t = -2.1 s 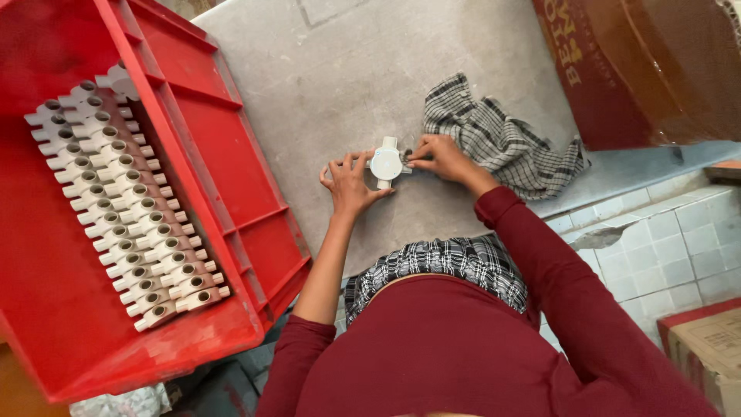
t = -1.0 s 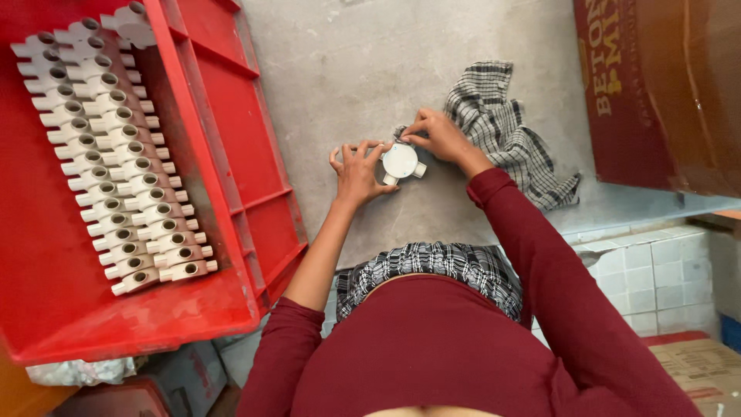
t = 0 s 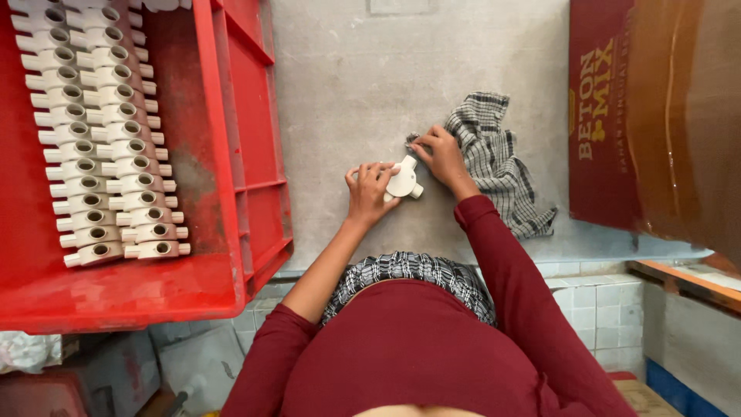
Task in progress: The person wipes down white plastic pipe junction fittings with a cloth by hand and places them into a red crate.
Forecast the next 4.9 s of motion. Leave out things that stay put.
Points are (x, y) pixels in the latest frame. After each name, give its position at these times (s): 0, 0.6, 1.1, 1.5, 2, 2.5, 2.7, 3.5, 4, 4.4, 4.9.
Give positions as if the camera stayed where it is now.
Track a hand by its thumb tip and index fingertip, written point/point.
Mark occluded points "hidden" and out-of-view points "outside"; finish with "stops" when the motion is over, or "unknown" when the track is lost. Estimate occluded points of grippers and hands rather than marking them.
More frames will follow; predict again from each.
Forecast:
white four-way pipe junction fitting: (401, 181) (400, 180) (399, 179) (393, 167) (392, 161) (395, 162) (395, 162) (391, 163) (406, 159) (408, 161) (375, 167)
left hand: (396, 200)/(397, 172) (396, 199)/(396, 171) (399, 198)/(381, 147) (381, 182)/(378, 140) (393, 184)/(379, 149) (393, 184)/(386, 148) (392, 185)/(386, 149) (394, 180)/(384, 148) (413, 189)/(400, 132) (418, 172)/(401, 132) (380, 197)/(352, 158)
right hand: (410, 147)/(413, 145) (411, 163)/(411, 158) (409, 161)/(408, 156) (405, 157)/(403, 152) (431, 140)/(428, 137) (403, 144)/(402, 140) (400, 134)/(401, 134) (392, 157)/(389, 155) (437, 162)/(436, 159) (435, 165)/(435, 162) (430, 162)/(426, 157)

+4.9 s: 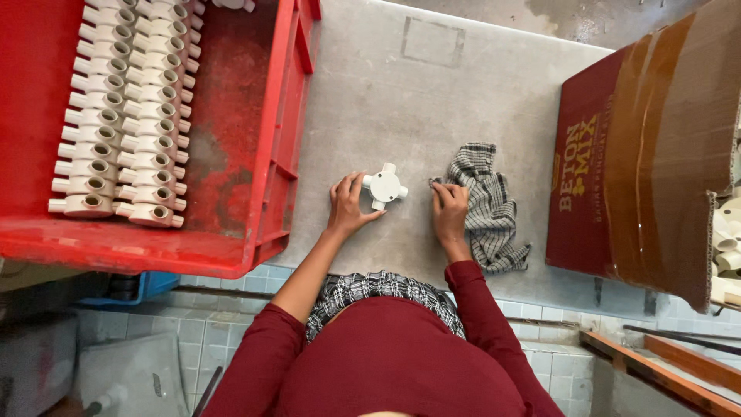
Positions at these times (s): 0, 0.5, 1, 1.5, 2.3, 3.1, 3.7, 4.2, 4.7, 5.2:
white four-way pipe junction fitting: (384, 186) (386, 188) (383, 186) (382, 187) (388, 183) (388, 182) (392, 182) (392, 183) (396, 180) (400, 178)
black and white checked cloth: (486, 206) (460, 198) (450, 197) (449, 197) (458, 191) (454, 184) (456, 185) (456, 197) (461, 202) (477, 202)
left hand: (383, 214)/(365, 173) (381, 216)/(367, 176) (381, 216)/(368, 174) (382, 214)/(369, 172) (381, 211)/(369, 171) (381, 210)/(372, 167) (388, 208)/(374, 167) (384, 211)/(373, 168) (390, 210)/(385, 161) (401, 199)/(402, 165)
right hand: (434, 191)/(432, 186) (393, 175)/(391, 171) (375, 196)/(373, 195) (372, 180)/(369, 177) (406, 192)/(404, 190) (395, 196)/(385, 190) (416, 186)/(409, 179) (394, 213)/(386, 209) (399, 203)/(395, 199) (423, 188)/(420, 182)

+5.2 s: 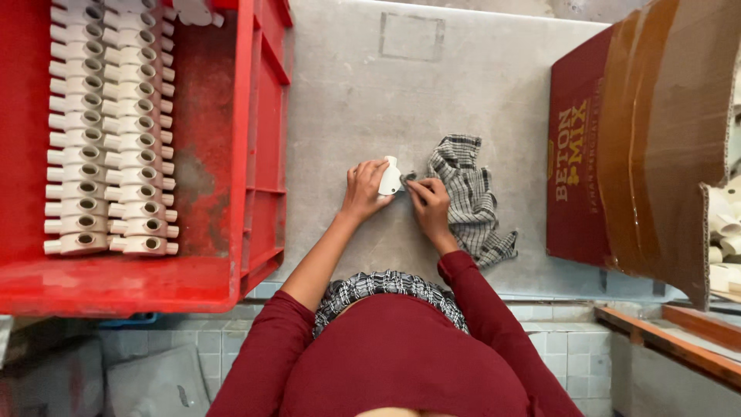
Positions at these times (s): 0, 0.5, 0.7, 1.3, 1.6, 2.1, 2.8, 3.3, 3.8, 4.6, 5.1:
black and white checked cloth: (468, 197) (468, 197) (468, 196) (469, 189) (464, 187) (463, 188) (464, 179) (453, 173) (456, 175) (461, 178) (457, 171)
left hand: (392, 199)/(388, 164) (389, 199)/(381, 162) (386, 201)/(374, 167) (383, 205)/(369, 164) (383, 204)/(370, 165) (383, 202)/(370, 160) (385, 201)/(360, 160) (383, 203)/(363, 161) stops
right hand: (411, 187)/(408, 181) (403, 186)/(404, 181) (412, 181)/(411, 177) (408, 157)/(407, 154) (391, 158)/(394, 159) (403, 166)/(400, 160) (392, 156)/(390, 153) (373, 162)/(370, 166) (394, 169)/(387, 166) (409, 176)/(399, 175) (389, 163)/(376, 165)

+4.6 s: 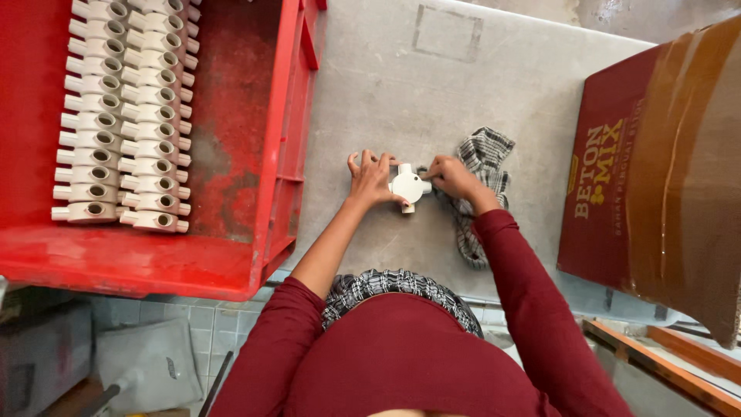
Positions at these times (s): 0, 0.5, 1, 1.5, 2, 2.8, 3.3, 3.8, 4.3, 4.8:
white four-way pipe junction fitting: (408, 186) (408, 187) (405, 189) (409, 188) (405, 186) (372, 99) (239, 15) outside (212, 3) (226, 6)
black and white checked cloth: (483, 185) (480, 178) (477, 193) (504, 199) (492, 199) stops
left hand: (406, 207)/(393, 163) (406, 207)/(392, 162) (406, 208)/(394, 165) (408, 211)/(398, 160) (412, 169)/(391, 185) (390, 97)/(345, 88) outside outside outside outside
right hand: (431, 179)/(422, 177) (413, 164)/(401, 164) (418, 188)/(413, 183) (465, 207)/(465, 201) (409, 190)/(413, 185) (384, 123)/(391, 91) (256, 39)/outside outside outside outside

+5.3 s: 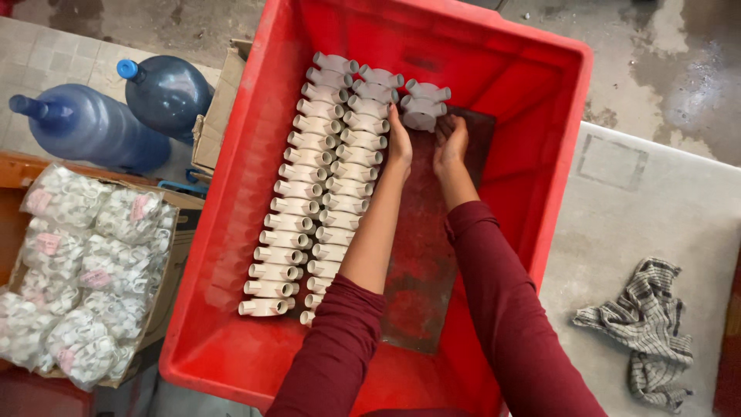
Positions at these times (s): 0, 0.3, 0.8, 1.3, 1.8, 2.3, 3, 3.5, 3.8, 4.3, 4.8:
white four-way pipe junction fitting: hidden hidden hidden outside outside outside outside outside outside outside (675, 300)
left hand: (392, 102)/(391, 104) (432, 117)/(429, 115) (548, 172)/(550, 179) outside outside outside outside outside outside outside (728, 339)/(656, 287)
right hand: (453, 110)/(446, 111) (437, 114)/(453, 112) (557, 181)/(559, 159) outside outside outside outside outside outside outside (662, 311)/(664, 286)

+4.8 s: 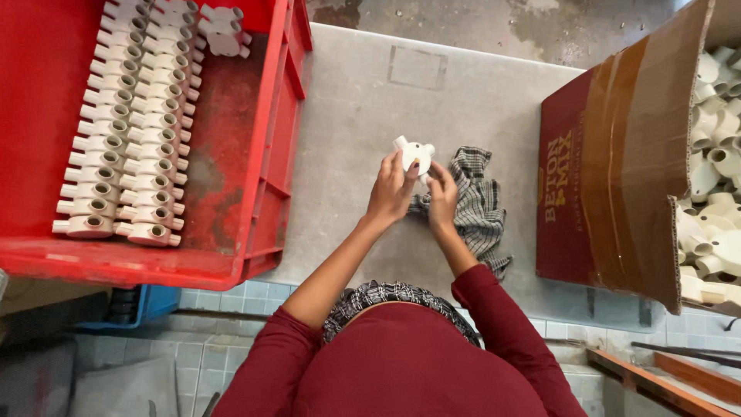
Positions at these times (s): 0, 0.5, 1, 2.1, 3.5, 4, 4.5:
black and white checked cloth: (475, 208) (475, 208) (472, 204) (444, 201) (451, 202) stops
white four-way pipe junction fitting: (415, 159) (372, 197) stops
left hand: (420, 165)/(402, 152) (365, 192)/(360, 187) (374, 222)/(355, 179) (367, 220)/(369, 184) stops
right hand: (426, 180)/(429, 160) (383, 213)/(383, 196) (415, 194)/(407, 187) (374, 214)/(365, 211) (393, 205)/(381, 184) (369, 210)/(375, 185) (372, 216)/(378, 185)

